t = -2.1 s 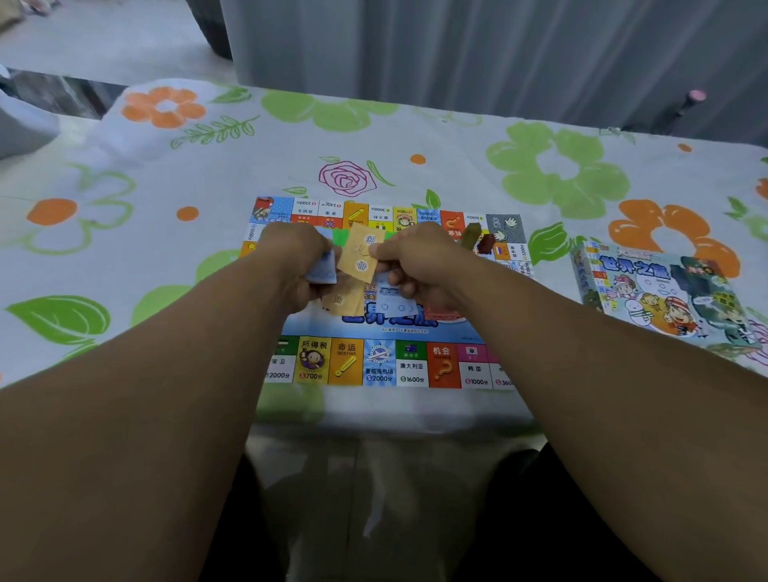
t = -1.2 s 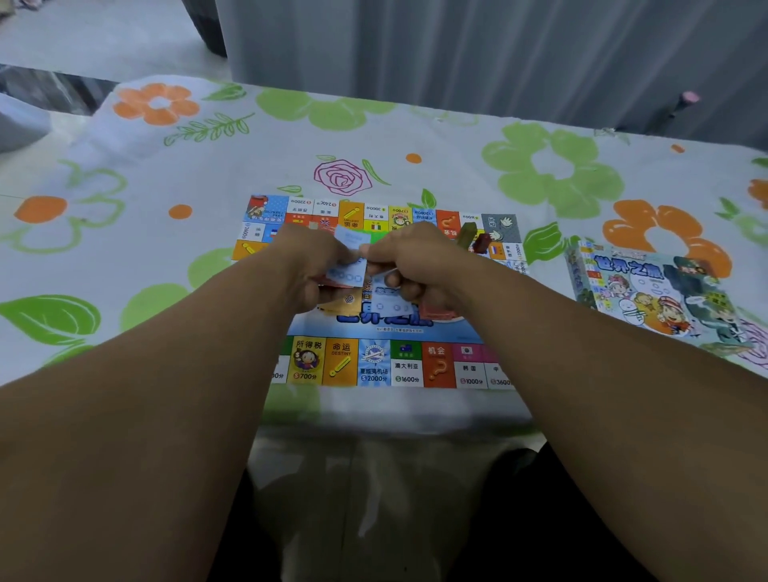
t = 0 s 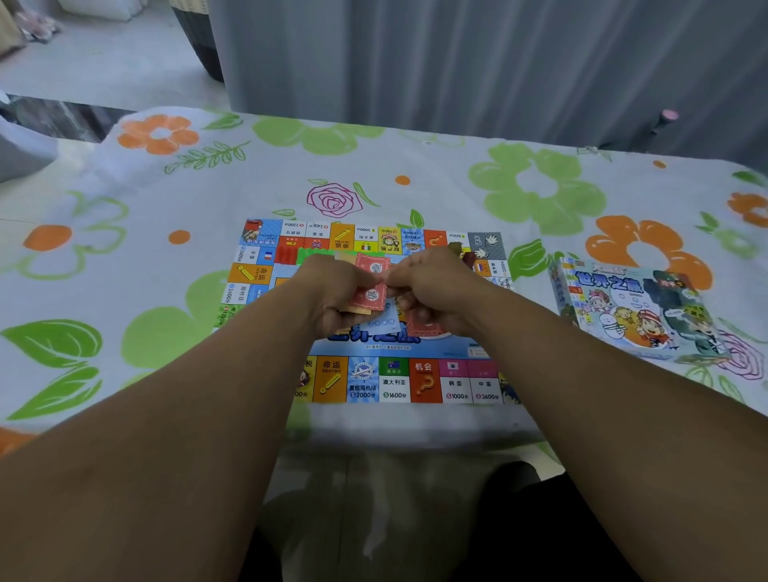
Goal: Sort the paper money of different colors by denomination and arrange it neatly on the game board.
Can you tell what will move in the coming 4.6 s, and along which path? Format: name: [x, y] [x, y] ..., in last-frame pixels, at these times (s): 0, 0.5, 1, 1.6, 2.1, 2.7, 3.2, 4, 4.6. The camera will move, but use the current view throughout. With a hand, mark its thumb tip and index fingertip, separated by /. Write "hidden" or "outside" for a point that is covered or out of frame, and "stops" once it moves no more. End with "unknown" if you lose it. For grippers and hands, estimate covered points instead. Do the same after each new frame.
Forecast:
stack of mixed-color paper money: [358, 295] [355, 292] [360, 292] [284, 278] [295, 275] [342, 277] [320, 281] [309, 281] [288, 285]
red paper note: [371, 283] [421, 310] [420, 326] [420, 326] [420, 326] [420, 326] [420, 326] hidden hidden
yellow paper note: hidden [359, 290] [377, 280] [340, 296] [338, 310] [338, 310] [338, 310] hidden hidden
blue paper note: hidden hidden hidden [272, 247] [278, 230] [351, 241] [378, 281] [381, 268] [381, 268]
yellow paper note: hidden hidden hidden hidden hidden hidden [321, 278] [336, 279] [337, 306]
red paper note: hidden hidden hidden hidden hidden hidden hidden [305, 256] [285, 276]
left hand: [378, 284]/[373, 282] [349, 285]/[364, 275] [376, 285]/[377, 280] [290, 263]/[292, 260] [297, 272]/[309, 260] [364, 275]/[349, 269] [322, 271]/[326, 259] [331, 274]/[326, 267] [288, 276]/[298, 265]
right hand: [388, 282]/[390, 290] [435, 301]/[443, 308] [385, 273]/[395, 284] [350, 294]/[362, 305] [347, 284]/[371, 299] [376, 274]/[381, 282] [387, 300]/[401, 312] [349, 280]/[354, 290] [345, 297]/[364, 310]

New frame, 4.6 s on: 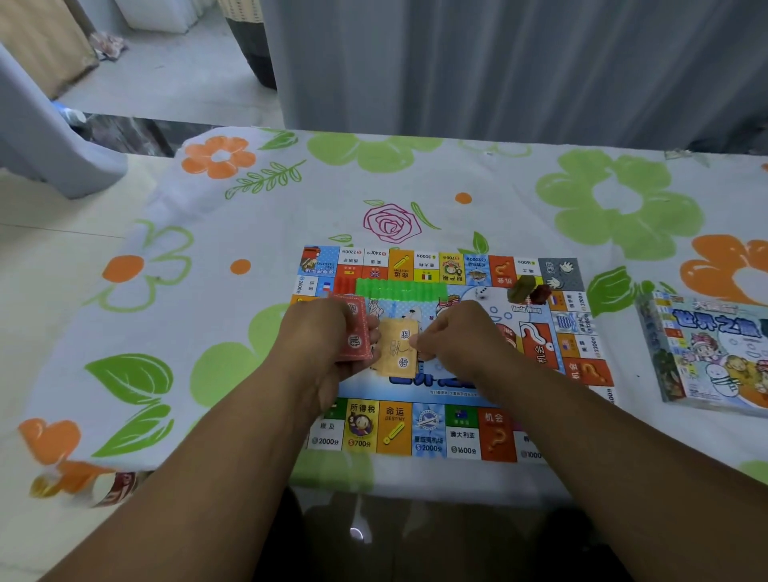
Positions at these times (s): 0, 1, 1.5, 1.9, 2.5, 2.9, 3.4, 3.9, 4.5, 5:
stack of mixed-color paper money: [352, 330] [405, 327] [424, 327] [422, 322] [411, 326] [408, 326] [379, 319] [347, 312] [367, 310] [376, 310]
yellow paper note: [400, 348] [406, 370] [406, 370] [406, 370] [406, 370] [406, 370] [406, 370] hidden hidden hidden
red paper note: [353, 328] [486, 334] [500, 357] [500, 357] hidden hidden hidden hidden hidden hidden
red paper note: hidden [420, 324] [449, 324] [466, 320] [504, 344] [497, 365] stops
yellow paper note: hidden hidden hidden hidden [415, 324] [416, 324] [406, 316] [395, 348] [399, 361] [399, 361]
blue paper note: hidden hidden hidden hidden hidden hidden [378, 302] [349, 312] [380, 308] [418, 301]
left hand: [352, 320]/[363, 308] [416, 319]/[416, 309] [425, 329]/[441, 315] [449, 328]/[446, 310] [423, 317]/[422, 305] [417, 327]/[417, 308] [404, 322]/[400, 306] [345, 300]/[361, 299] [389, 313]/[376, 295] [398, 308]/[394, 295]
right hand: [408, 337]/[427, 350] [486, 326]/[497, 334] [499, 338]/[513, 346] [472, 299]/[474, 330] [500, 340]/[510, 346] [485, 330]/[494, 337] [417, 314]/[426, 317] [405, 345]/[420, 352] [415, 305]/[415, 319] [426, 297]/[431, 304]

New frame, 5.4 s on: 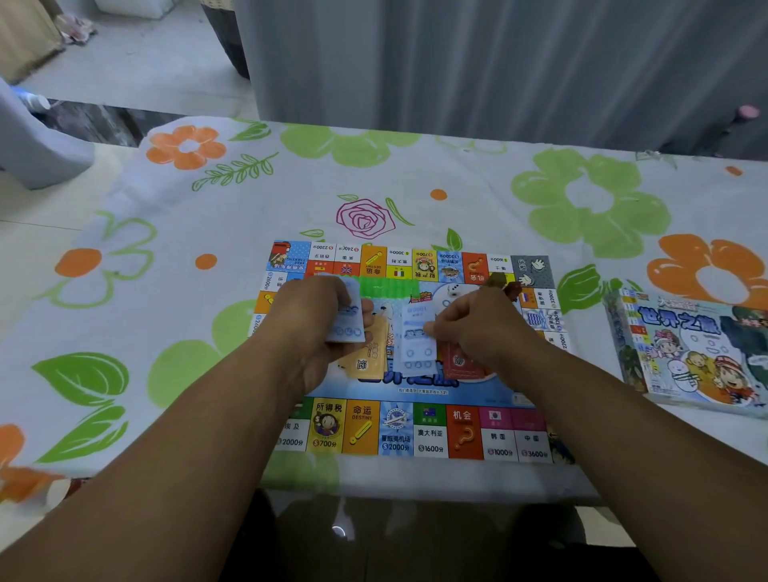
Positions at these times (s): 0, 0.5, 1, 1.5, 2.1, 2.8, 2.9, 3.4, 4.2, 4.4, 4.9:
stack of mixed-color paper money: [344, 310] [350, 311] [344, 311] [347, 312] [316, 312] [329, 305] [336, 304] [369, 312] [370, 312] [355, 313] [351, 313]
blue paper note: [419, 331] [416, 352] [416, 352] hidden hidden hidden hidden hidden hidden hidden hidden
blue paper note: [346, 308] [366, 308] [411, 308] [416, 344] hidden hidden hidden [422, 355] [422, 355] [422, 355] hidden
yellow paper note: hidden hidden [345, 310] [354, 310] [370, 321] [366, 361] stops
red paper note: hidden hidden hidden hidden [314, 311] [353, 308] [365, 306] [461, 333] [462, 366] stops
blue paper note: hidden hidden hidden hidden hidden [322, 285] [334, 285] [371, 312] [396, 309] [410, 307] [415, 345]
left hand: [345, 304]/[354, 287] [367, 315]/[364, 291] [354, 306]/[359, 292] [345, 312]/[344, 285] [327, 304]/[326, 292] [355, 314]/[347, 292] [367, 312]/[361, 290] [373, 305]/[384, 294] [393, 317]/[390, 301] [368, 313]/[372, 299] [359, 315]/[359, 293]
right hand: [426, 325]/[439, 335] [423, 320]/[434, 330] [417, 304]/[427, 320] [421, 333]/[443, 349] [378, 318]/[390, 327] [374, 288]/[378, 312] [377, 297]/[383, 307] [467, 332]/[477, 337] [405, 303]/[415, 317] [419, 306]/[427, 315] [422, 325]/[440, 341]

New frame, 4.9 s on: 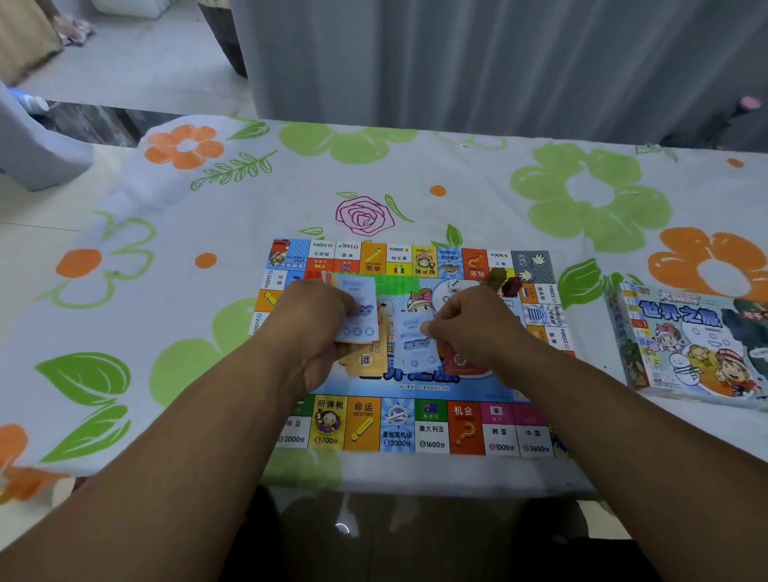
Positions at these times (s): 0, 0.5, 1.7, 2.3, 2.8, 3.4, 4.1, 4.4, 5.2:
stack of mixed-color paper money: [350, 310] [353, 309] [315, 310] [333, 307] [360, 306] [381, 312] [392, 308] [388, 310] [359, 309]
blue paper note: [356, 308] [400, 299] hidden hidden [422, 351] stops
yellow paper note: hidden [354, 308] [371, 332] [375, 356] stops
red paper note: hidden hidden [316, 309] [343, 306] [391, 302] [462, 343] [467, 355] hidden hidden
red paper note: hidden hidden hidden hidden [358, 297] [384, 311] [445, 304] [463, 339] [461, 364]
blue paper note: hidden hidden hidden hidden hidden hidden [404, 307] [400, 309] [418, 313]
left hand: [359, 312]/[359, 290] [367, 309]/[372, 297] [321, 303]/[326, 286] [344, 306]/[334, 284] [386, 306]/[382, 293] [376, 307]/[390, 293] [407, 306]/[411, 300] [392, 308]/[404, 300] [366, 306]/[372, 296]
right hand: [422, 321]/[440, 337] [415, 298]/[421, 309] [379, 326]/[393, 336] [395, 316]/[395, 329] [406, 300]/[411, 306] [460, 330]/[481, 338] [449, 304]/[459, 309] [462, 332]/[480, 336] [425, 310]/[435, 319]

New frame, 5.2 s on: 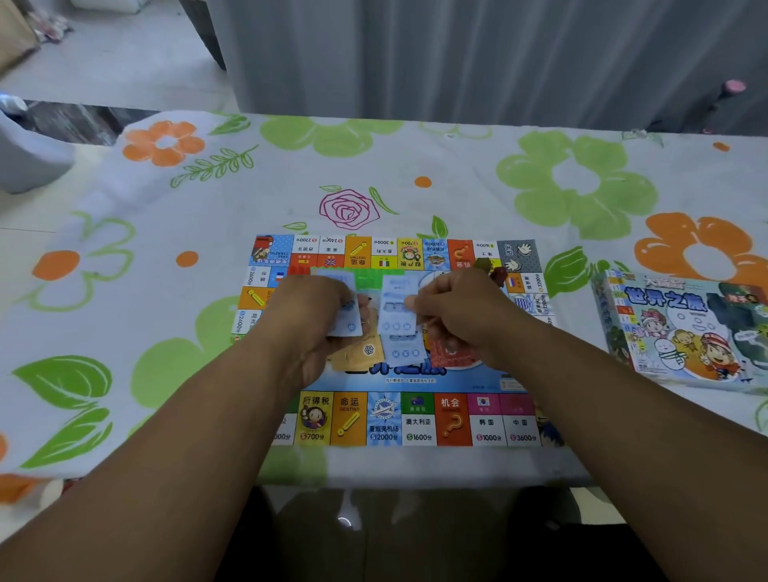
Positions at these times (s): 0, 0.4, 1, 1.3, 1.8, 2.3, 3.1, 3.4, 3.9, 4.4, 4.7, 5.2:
stack of mixed-color paper money: [342, 304] [333, 303] [339, 303] [338, 298] [333, 303] [332, 300] [304, 302] [307, 301] [311, 300] [304, 299] stops
blue paper note: [398, 305] [395, 332] [399, 343] [399, 343] hidden hidden hidden hidden hidden hidden hidden hidden
blue paper note: [342, 302] [333, 302] [343, 302] [365, 300] [401, 327] [403, 345] stops
yellow paper note: hidden hidden hidden [335, 280] [335, 302] [356, 301] [359, 337] [361, 337] [359, 339] [350, 350] hidden hidden
yellow paper note: hidden hidden hidden hidden hidden [326, 289] [296, 302] [312, 300] [316, 299] [327, 296] [347, 326] [344, 343]
yellow paper note: hidden hidden hidden hidden hidden hidden hidden hidden hidden [300, 294] [293, 302] [313, 304]
left hand: [349, 300]/[355, 290] [338, 298]/[336, 279] [352, 308]/[355, 287] [380, 308]/[376, 288] [332, 298]/[342, 283] [348, 308]/[352, 284] [295, 299]/[309, 284] [314, 306]/[312, 281] [318, 303]/[318, 279] [328, 299]/[325, 278] [283, 292]/[303, 280] [313, 309]/[315, 283]
right hand: [410, 303]/[420, 311] [402, 324]/[418, 340] [403, 308]/[422, 325] [374, 285]/[384, 304] [410, 312]/[425, 330] [374, 286]/[386, 311] [356, 324]/[382, 327] [359, 313]/[381, 329] [364, 310]/[390, 332] [340, 278]/[355, 293] [359, 316]/[378, 320] [348, 294]/[367, 315]

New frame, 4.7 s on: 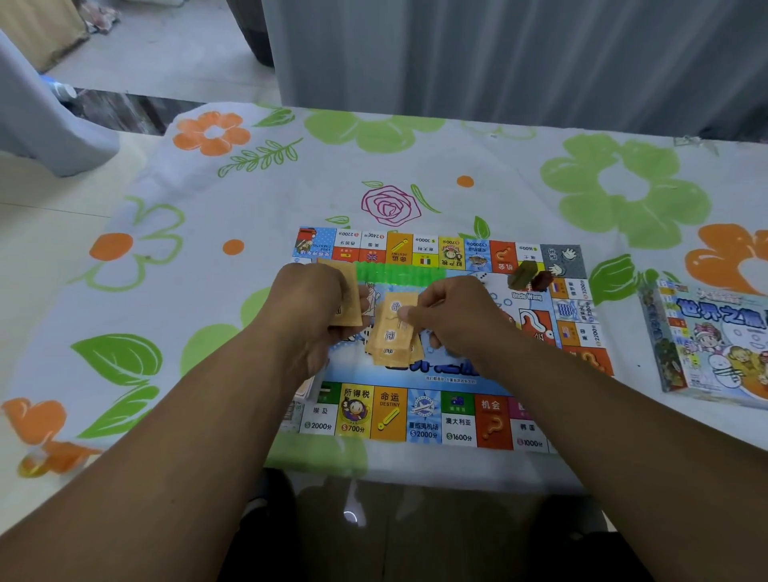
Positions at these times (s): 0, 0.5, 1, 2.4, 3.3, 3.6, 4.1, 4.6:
stack of mixed-color paper money: [343, 295] [347, 294] [340, 294] [403, 300] [416, 301] [420, 304] [408, 297] [384, 299]
yellow paper note: [395, 322] [393, 338] [393, 338] hidden hidden hidden hidden hidden
yellow paper note: [344, 294] [362, 298] [385, 292] [402, 351] stops
red paper note: hidden [337, 273] [340, 292] [495, 327] [496, 348] hidden hidden hidden
red paper note: hidden hidden hidden [406, 299] [466, 300] [492, 330] [488, 356] [488, 356]
blue paper note: hidden hidden hidden hidden [422, 300] [427, 303] [441, 304] [446, 327]
blue paper note: hidden hidden hidden hidden hidden hidden [407, 285] [385, 298]
left hand: [333, 284]/[351, 273] [360, 302]/[363, 277] [353, 294]/[355, 282] [421, 297]/[402, 283] [432, 296]/[434, 293] [420, 303]/[429, 291] [435, 301]/[433, 286] [379, 296]/[392, 284]
right hand: [402, 312]/[420, 318] [394, 290]/[410, 312] [399, 300]/[405, 308] [499, 329]/[514, 334] [483, 305]/[486, 318] [499, 326]/[514, 340] [447, 295]/[457, 320] [446, 321]/[463, 341]

